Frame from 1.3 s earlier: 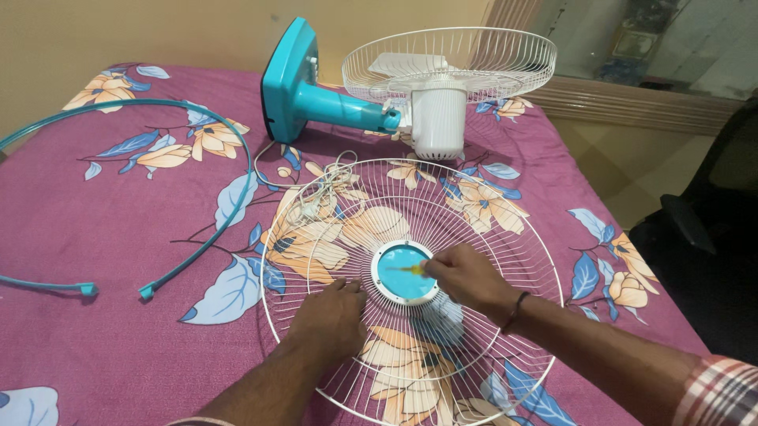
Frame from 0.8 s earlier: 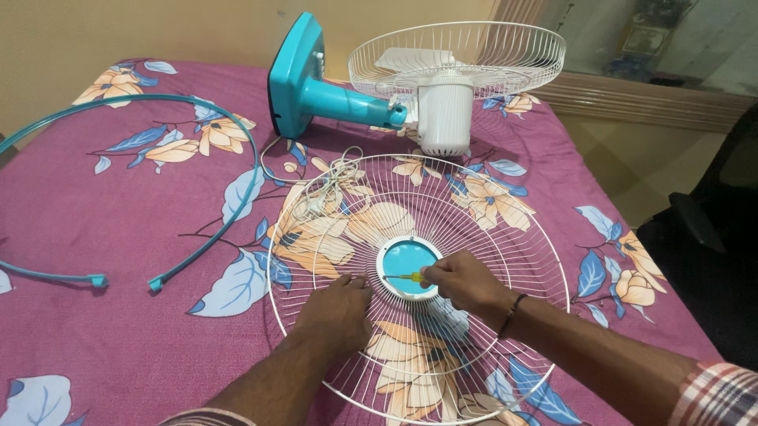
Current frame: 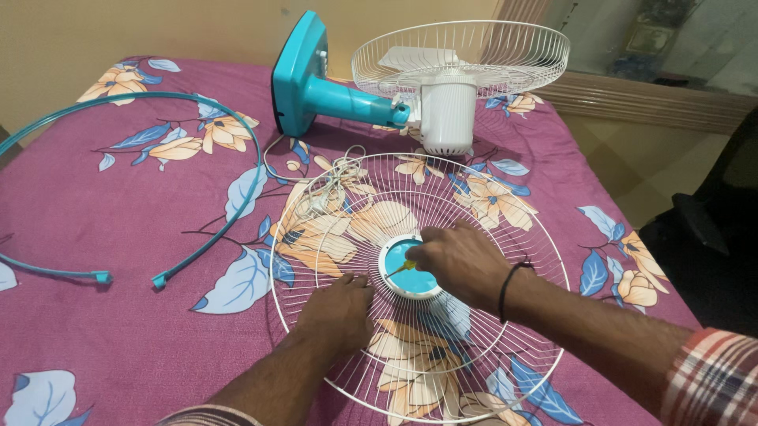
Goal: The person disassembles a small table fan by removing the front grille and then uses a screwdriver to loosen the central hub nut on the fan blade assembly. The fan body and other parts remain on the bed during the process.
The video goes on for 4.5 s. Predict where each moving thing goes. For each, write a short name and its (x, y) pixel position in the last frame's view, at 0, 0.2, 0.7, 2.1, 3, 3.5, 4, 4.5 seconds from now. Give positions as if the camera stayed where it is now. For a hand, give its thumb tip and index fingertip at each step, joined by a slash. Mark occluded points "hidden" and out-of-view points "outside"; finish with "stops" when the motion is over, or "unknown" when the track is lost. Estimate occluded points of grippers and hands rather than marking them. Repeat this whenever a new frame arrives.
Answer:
small yellow-handled screwdriver: (406, 266) (420, 259) (414, 276) (419, 259) (415, 268) (416, 270) (442, 266) (436, 271)
left hand: (364, 321)/(367, 291) (365, 322)/(368, 293) (363, 321)/(368, 293) (363, 325)/(366, 294) (366, 326)/(368, 291) (362, 322)/(369, 294) (364, 317)/(363, 299) (359, 299)/(359, 286)
right hand: (419, 269)/(415, 263) (428, 259)/(430, 260) (426, 272)/(427, 291) (431, 265)/(425, 259) (418, 267)/(424, 269) (429, 267)/(415, 265) (463, 274)/(452, 266) (444, 277)/(441, 274)

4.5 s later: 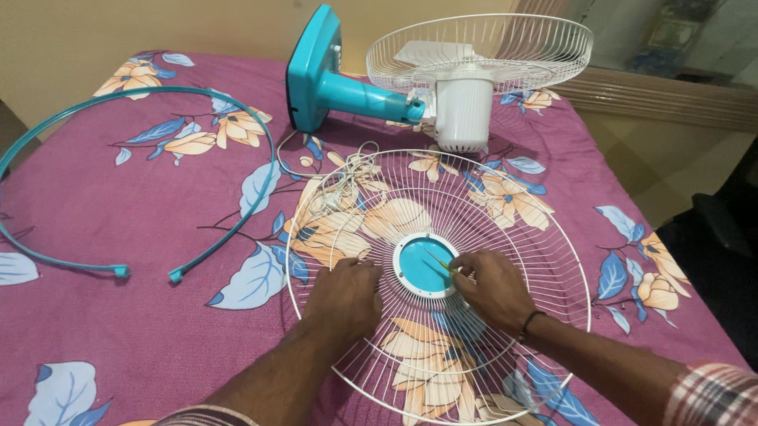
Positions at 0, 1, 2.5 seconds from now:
small yellow-handled screwdriver: (449, 269) hidden (470, 271)
left hand: (372, 295)/(372, 282) (367, 279)/(366, 255) (366, 284)/(366, 263)
right hand: (458, 275)/(454, 272) (415, 276)/(419, 280) (410, 269)/(410, 274)

